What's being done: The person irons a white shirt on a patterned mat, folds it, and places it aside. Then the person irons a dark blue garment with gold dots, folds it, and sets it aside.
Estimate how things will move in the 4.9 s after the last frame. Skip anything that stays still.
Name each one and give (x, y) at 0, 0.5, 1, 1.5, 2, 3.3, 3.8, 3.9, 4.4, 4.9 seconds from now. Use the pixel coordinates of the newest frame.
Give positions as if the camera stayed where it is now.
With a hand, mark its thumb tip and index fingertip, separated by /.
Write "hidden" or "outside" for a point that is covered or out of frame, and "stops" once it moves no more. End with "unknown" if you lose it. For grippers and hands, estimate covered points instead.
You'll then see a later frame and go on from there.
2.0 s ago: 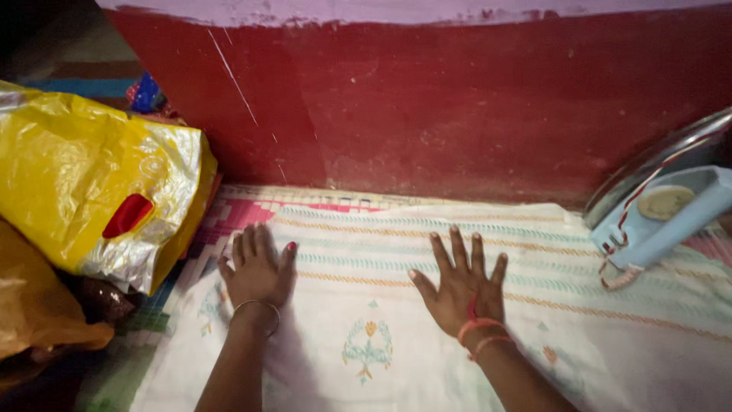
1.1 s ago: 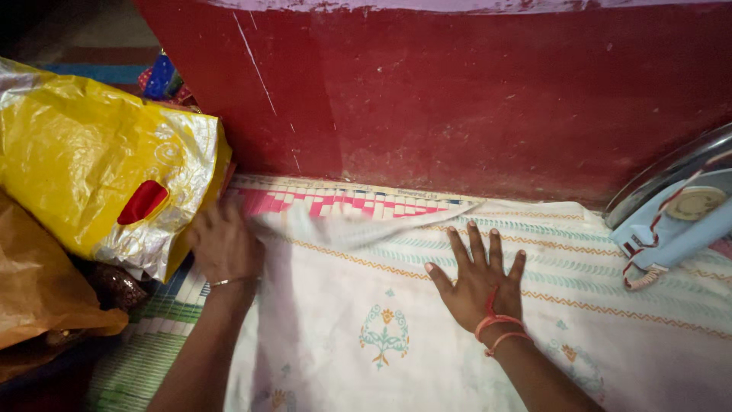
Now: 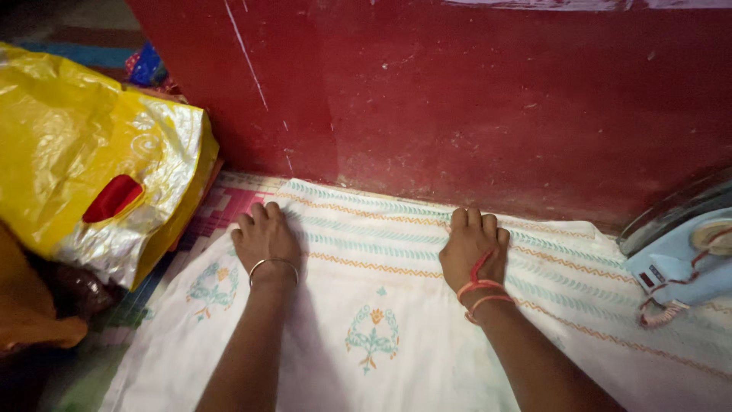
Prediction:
white embroidered cloth: (406, 338) (427, 384) stops
large navy dotted blouse piece: hidden outside outside outside (667, 299) (545, 308) (578, 356) (574, 344) (577, 355) (542, 347)
left hand: (279, 221)/(272, 214) (323, 368)/(292, 316) outside outside outside outside outside outside outside outside
right hand: (455, 237)/(456, 224) (445, 352)/(469, 305) outside outside outside outside outside outside outside outside

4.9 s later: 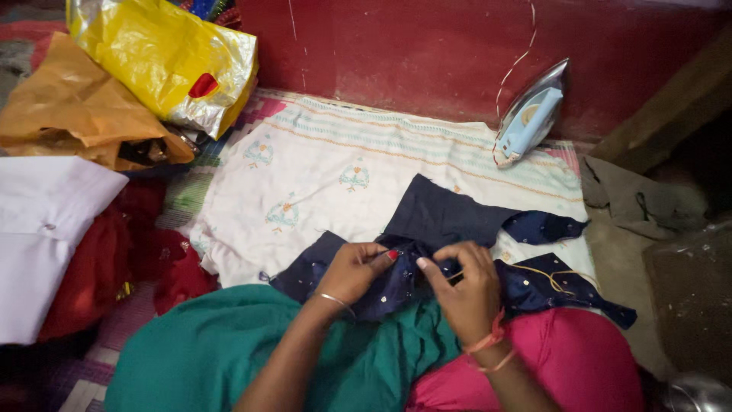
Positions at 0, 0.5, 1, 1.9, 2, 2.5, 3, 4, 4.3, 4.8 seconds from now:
small navy dotted blouse piece with gold cord: (320, 269) (323, 286) (321, 283) (321, 282) (322, 280) stops
large navy dotted blouse piece: (469, 235) (478, 251) (471, 252) (465, 251) (467, 252) (468, 249) (467, 249) (458, 250) (462, 253) (466, 254)
left hand: (393, 261)/(396, 267) (402, 284)/(397, 287) (398, 284)/(392, 287) (407, 292)/(404, 285) (406, 292)/(404, 286) (410, 287)/(401, 286) (405, 286)/(398, 287) (402, 289)/(398, 288) (408, 296)/(406, 280) (405, 292)/(398, 289)
right hand: (423, 265)/(437, 263) (415, 281)/(415, 274) (413, 286)/(414, 281) (417, 289)/(415, 276) (416, 288)/(414, 279) (417, 284)/(416, 277) (415, 287)/(414, 282) (420, 286)/(415, 281) (420, 285)/(413, 280) (413, 288)/(412, 283)

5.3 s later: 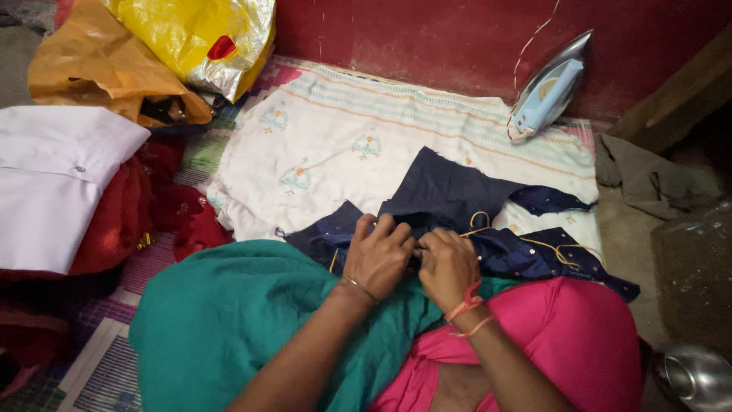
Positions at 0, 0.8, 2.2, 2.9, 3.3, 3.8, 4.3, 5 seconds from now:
small navy dotted blouse piece with gold cord: (329, 233) (331, 232) (333, 230) (357, 231) (334, 228) (357, 209) (345, 234) (324, 211)
large navy dotted blouse piece: (471, 208) (472, 207) (470, 205) (497, 210) (534, 213) (606, 206) (606, 206) (583, 212)
left hand: (409, 250)/(404, 246) (410, 237)/(406, 233) (404, 251)/(387, 246) (368, 227)/(355, 230) (324, 212)/(319, 214) (356, 188)/(357, 197) (352, 216)/(343, 186) (282, 182)/(285, 178)
right hand: (428, 251)/(422, 248) (414, 246)/(416, 243) (424, 234)/(423, 230) (445, 224)/(448, 221) (623, 242)/(621, 235) (472, 274)/(478, 219) (575, 204)/(582, 211) (528, 226)/(528, 227)

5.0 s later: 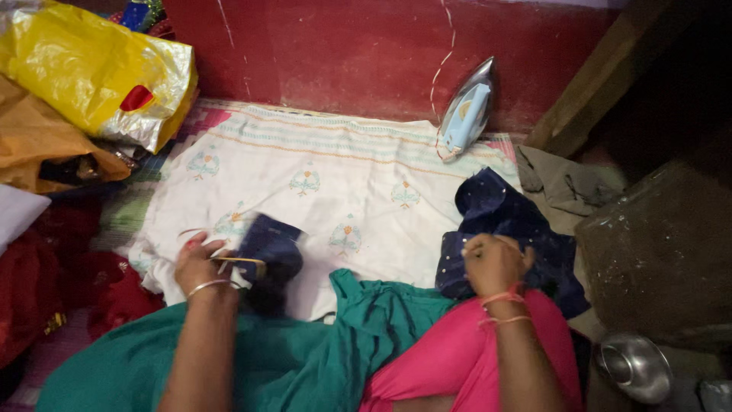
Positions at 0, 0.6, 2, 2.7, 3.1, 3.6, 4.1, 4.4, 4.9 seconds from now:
light blue clothes iron: (465, 111) (465, 111) (465, 111) (465, 111) (465, 111) (465, 111) (466, 113) (415, 130) (325, 212)
small navy dotted blouse piece with gold cord: (269, 257) (326, 263) (301, 190) (318, 204) (326, 216) (323, 223) stops
large navy dotted blouse piece: (509, 235) (520, 214) stops
left hand: (215, 237)/(219, 231) (307, 278)/(283, 261) (227, 137)/(231, 130) (277, 251)/(284, 242) (288, 268)/(292, 263) (334, 196)/(325, 172) (354, 185)/(343, 164) (355, 223)/(351, 200) (287, 250)/(287, 239)
right hand: (466, 250)/(467, 252) (552, 238)/(568, 229) (403, 117)/(402, 103) (410, 222)/(400, 213) (419, 244)/(408, 239) (463, 168)/(482, 144) (460, 146)/(469, 128) (429, 144)/(431, 128) (335, 193)/(333, 190)

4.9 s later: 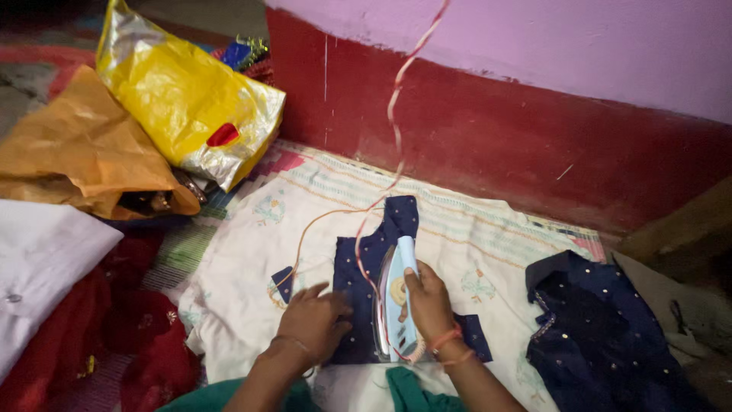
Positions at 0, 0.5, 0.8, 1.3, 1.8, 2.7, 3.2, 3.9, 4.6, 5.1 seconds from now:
light blue clothes iron: (398, 298) (388, 202) (388, 259) (382, 300) (390, 220) (318, 270) (305, 325) (304, 263) (352, 379) (367, 347)
left hand: (347, 330)/(347, 315) (340, 328)/(341, 275) (336, 299)/(334, 287) (339, 307)/(329, 272) (334, 288)/(328, 257) (304, 298)/(297, 267) (295, 294)/(290, 265) (298, 287)/(292, 266) (324, 365)/(310, 362) (302, 341)/(300, 333)
right hand: (406, 272)/(402, 265) (406, 186)/(403, 187) (407, 243)/(412, 237) (406, 291)/(411, 278) (412, 203)/(416, 204) (350, 246)/(353, 241) (343, 299)/(351, 283) (336, 239)/(340, 234) (369, 333)/(378, 313) (376, 330)/(393, 320)

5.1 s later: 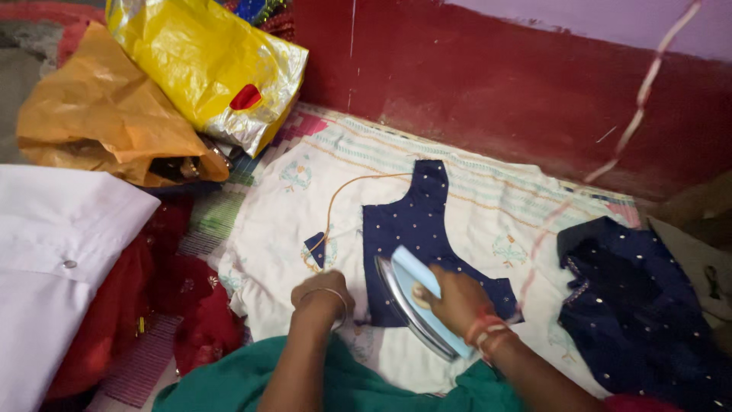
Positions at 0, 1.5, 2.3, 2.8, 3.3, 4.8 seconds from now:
light blue clothes iron: (422, 301) (473, 304) (424, 217) (467, 276) (545, 276) (554, 153)
small navy dotted blouse piece with gold cord: (412, 240) (412, 240) (412, 240) (412, 240) (412, 240) (442, 278)
left hand: (341, 302)/(337, 295) (362, 302)/(367, 262) (373, 273)/(370, 239) (370, 291)/(374, 248) (423, 344)/(421, 280) (397, 232)/(398, 226)
right hand: (415, 290)/(430, 281) (467, 296)/(478, 291) (410, 199)/(425, 218) (457, 258)/(470, 280) (564, 269)/(553, 267) (517, 292)/(501, 286)

